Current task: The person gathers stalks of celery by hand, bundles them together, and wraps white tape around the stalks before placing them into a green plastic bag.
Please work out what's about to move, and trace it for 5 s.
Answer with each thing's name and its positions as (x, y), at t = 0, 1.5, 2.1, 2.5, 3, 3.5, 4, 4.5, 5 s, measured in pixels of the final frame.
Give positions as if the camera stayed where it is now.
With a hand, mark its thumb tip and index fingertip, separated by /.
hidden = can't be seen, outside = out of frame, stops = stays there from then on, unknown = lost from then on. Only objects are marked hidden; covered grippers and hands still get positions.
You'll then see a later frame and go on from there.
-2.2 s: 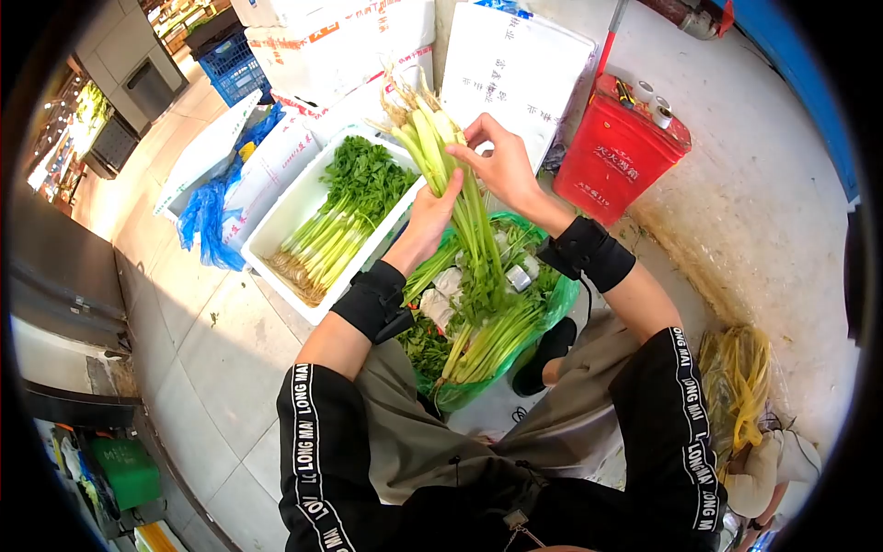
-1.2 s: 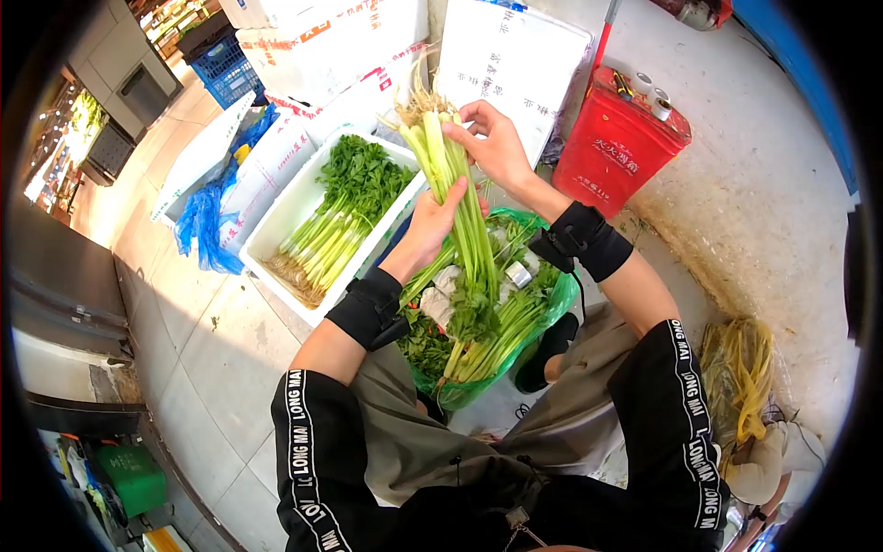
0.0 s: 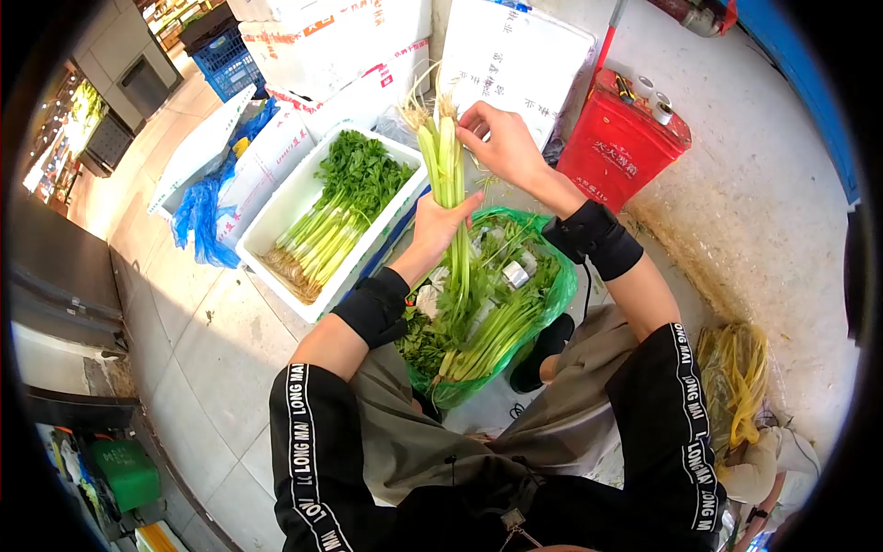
bunch of celery stalks: (451, 210) (436, 218) (440, 217) (430, 221) (448, 222) (455, 225) (461, 217) (456, 224) (416, 238)
left hand: (482, 193)/(466, 198) (458, 198)/(445, 198) (460, 192)/(455, 201) (450, 185)/(446, 194) (469, 206)/(467, 205) (479, 213)/(474, 205) (484, 199)/(483, 197) (478, 193)/(475, 201) (428, 193)/(423, 205)
right hand: (459, 127)/(467, 120) (435, 146)/(447, 142) (437, 148)/(448, 134) (442, 143)/(439, 131) (420, 161)/(434, 146) (433, 153)/(448, 145) (429, 154)/(444, 135) (424, 167)/(443, 147) (519, 280)/(520, 263)

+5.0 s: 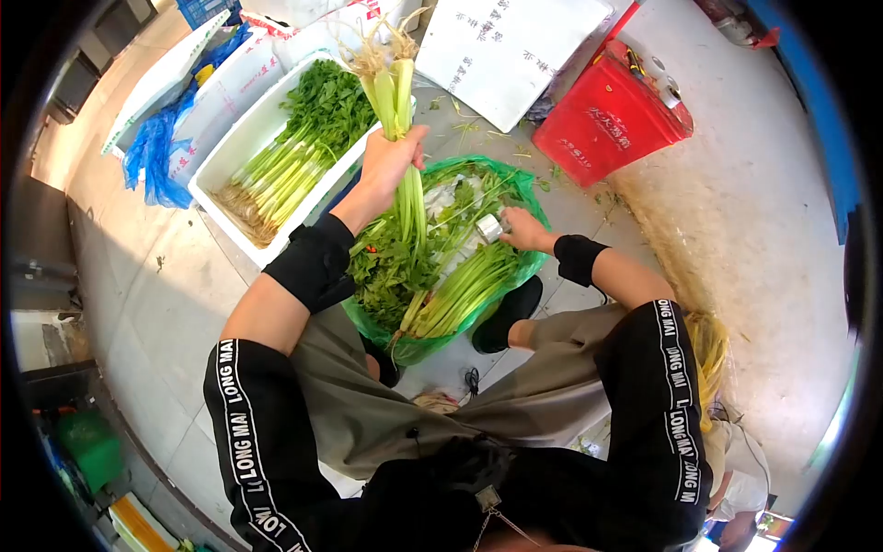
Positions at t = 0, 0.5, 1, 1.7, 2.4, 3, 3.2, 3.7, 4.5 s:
bunch of celery stalks: (404, 172) (410, 170) (440, 194) (428, 190) (449, 196) (459, 195) (461, 195) (457, 181) (458, 177)
roll of white tape: (490, 228) (482, 227) (492, 194) (505, 199) (512, 181) (520, 183) (525, 180) (527, 154) (515, 159)
left hand: (425, 125)/(418, 137) (441, 135)/(431, 151) (490, 178)/(484, 157) (466, 170)/(460, 177) (489, 190)/(489, 171) (498, 183)/(494, 155) (499, 180)/(495, 153) (487, 160)/(485, 131) (495, 167)/(487, 138)
right hand: (498, 231)/(501, 214) (482, 231)/(491, 224) (486, 157)/(491, 171) (488, 174)/(486, 183) (501, 146)/(495, 141) (500, 157)/(507, 150) (499, 163)/(513, 143) (507, 169)/(533, 134) (502, 180)/(515, 147)

